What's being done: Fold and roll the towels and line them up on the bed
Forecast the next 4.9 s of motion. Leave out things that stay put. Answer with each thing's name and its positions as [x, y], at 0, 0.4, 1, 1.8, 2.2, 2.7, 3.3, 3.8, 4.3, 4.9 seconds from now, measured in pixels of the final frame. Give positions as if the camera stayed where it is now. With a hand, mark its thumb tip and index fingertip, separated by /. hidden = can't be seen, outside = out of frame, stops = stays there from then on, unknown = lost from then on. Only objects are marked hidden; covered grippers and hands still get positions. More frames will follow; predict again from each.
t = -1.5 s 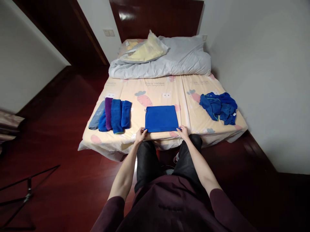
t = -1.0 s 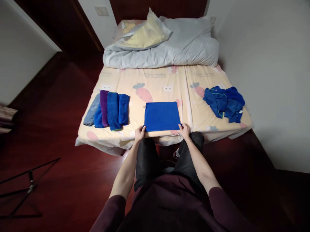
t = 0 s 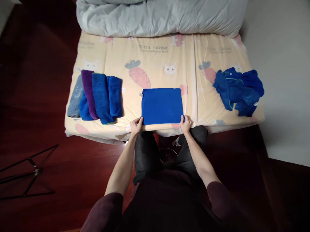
royal blue towel: [162, 106] [162, 107] [162, 108] [162, 106] [163, 106] [163, 106] [163, 110] [164, 111] stops
left hand: [143, 117]/[143, 121] [143, 118]/[143, 120] [144, 120]/[144, 118] [148, 122]/[154, 116] [145, 122]/[148, 117] [145, 119]/[145, 117] [144, 121]/[143, 124] stops
right hand: [182, 116]/[181, 116] [183, 115]/[181, 118] [181, 118]/[178, 113] [181, 121]/[173, 116] [183, 121]/[179, 116] [183, 118]/[183, 116] [183, 118]/[184, 120] stops

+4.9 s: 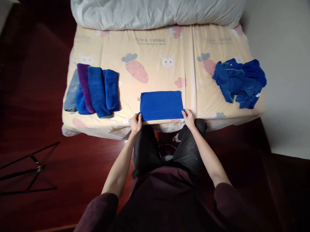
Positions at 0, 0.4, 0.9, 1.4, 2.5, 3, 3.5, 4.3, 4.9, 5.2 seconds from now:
left hand: [141, 114]/[141, 118] [140, 115]/[141, 119] [141, 115]/[141, 118] [141, 115]/[141, 118] [148, 121]/[148, 112] [144, 117]/[145, 114] [143, 116]/[143, 112] [141, 114]/[141, 112] [140, 114]/[139, 111] [139, 114]/[139, 111]
right hand: [182, 110]/[182, 114] [182, 110]/[182, 113] [182, 111]/[182, 112] [182, 111]/[183, 112] [177, 118]/[175, 111] [183, 116]/[178, 111] [183, 115]/[180, 109] [182, 112]/[182, 113] stops

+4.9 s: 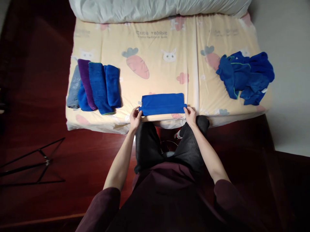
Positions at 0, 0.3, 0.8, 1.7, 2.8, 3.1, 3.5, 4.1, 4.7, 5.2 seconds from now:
left hand: [142, 111]/[140, 107] [141, 110]/[140, 107] [145, 112]/[141, 107] [143, 111]/[141, 106] [152, 118]/[152, 110] [147, 118]/[151, 108] [142, 117]/[146, 107] [143, 111]/[142, 109] [142, 109]/[139, 106] [141, 109]/[140, 106]
right hand: [184, 107]/[184, 110] [184, 108]/[184, 108] [184, 108]/[185, 106] [184, 109]/[186, 107] [177, 115]/[175, 109] [179, 115]/[176, 107] [184, 113]/[180, 105] [183, 110]/[182, 107] [183, 108]/[184, 108] [183, 108]/[185, 108]

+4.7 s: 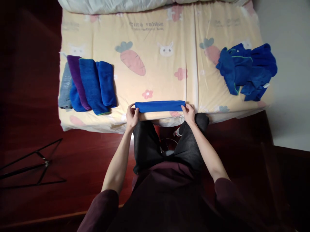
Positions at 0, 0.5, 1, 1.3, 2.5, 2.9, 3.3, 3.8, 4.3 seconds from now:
royal blue towel: [160, 106] [160, 108] [158, 108] [160, 107] [110, 83] [113, 85] [110, 86] stops
left hand: [139, 108]/[136, 105] [138, 108]/[136, 105] [148, 116]/[146, 115] [155, 107]/[153, 111] [103, 84]/[100, 80] [105, 86]/[100, 82] [111, 90]/[107, 81] [112, 91]/[109, 82] [88, 101]/[32, 71]
right hand: [182, 105]/[183, 106] [182, 106]/[184, 106] [170, 105]/[166, 100] [162, 109]/[160, 103] [107, 102]/[114, 93] [107, 103]/[115, 97] [108, 104]/[115, 96] [109, 103]/[116, 96] [122, 98]/[127, 73]

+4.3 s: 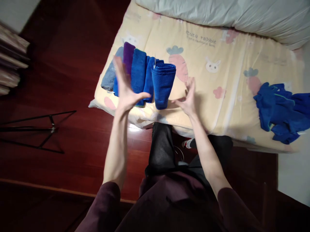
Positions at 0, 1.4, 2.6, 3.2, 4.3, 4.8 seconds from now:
royal blue towel: [163, 84] [159, 79] [157, 82] stops
blue towel with green trim: [277, 110] [281, 111] [273, 177] [229, 185] [211, 207] [212, 198]
left hand: [151, 96]/[117, 53] [167, 104]/[172, 98] [228, 184]/[233, 183] [192, 184]/[202, 187] [160, 213]/[175, 214] [166, 180]/[165, 182]
right hand: [169, 100]/[182, 79] [260, 132]/[258, 128] [244, 200]/[235, 201] [214, 206]/[212, 204] [243, 228]/[249, 229] [247, 199]/[248, 200]

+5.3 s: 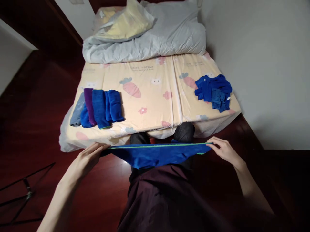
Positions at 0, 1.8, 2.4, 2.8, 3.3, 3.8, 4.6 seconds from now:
blue towel with green trim: [159, 155] [156, 67] [162, 104] [162, 107] stops
left hand: [98, 151]/[111, 148] [77, 47]/[80, 49] [129, 125]/[133, 124] [127, 131]/[131, 129] [151, 110]/[150, 104] [153, 113]/[152, 108] [137, 113]/[134, 107]
right hand: [207, 145]/[206, 147] [219, 64]/[217, 74] [199, 114]/[196, 115] [200, 120]/[195, 119] [161, 109]/[158, 103] [168, 108]/[167, 104] [186, 105]/[185, 102]

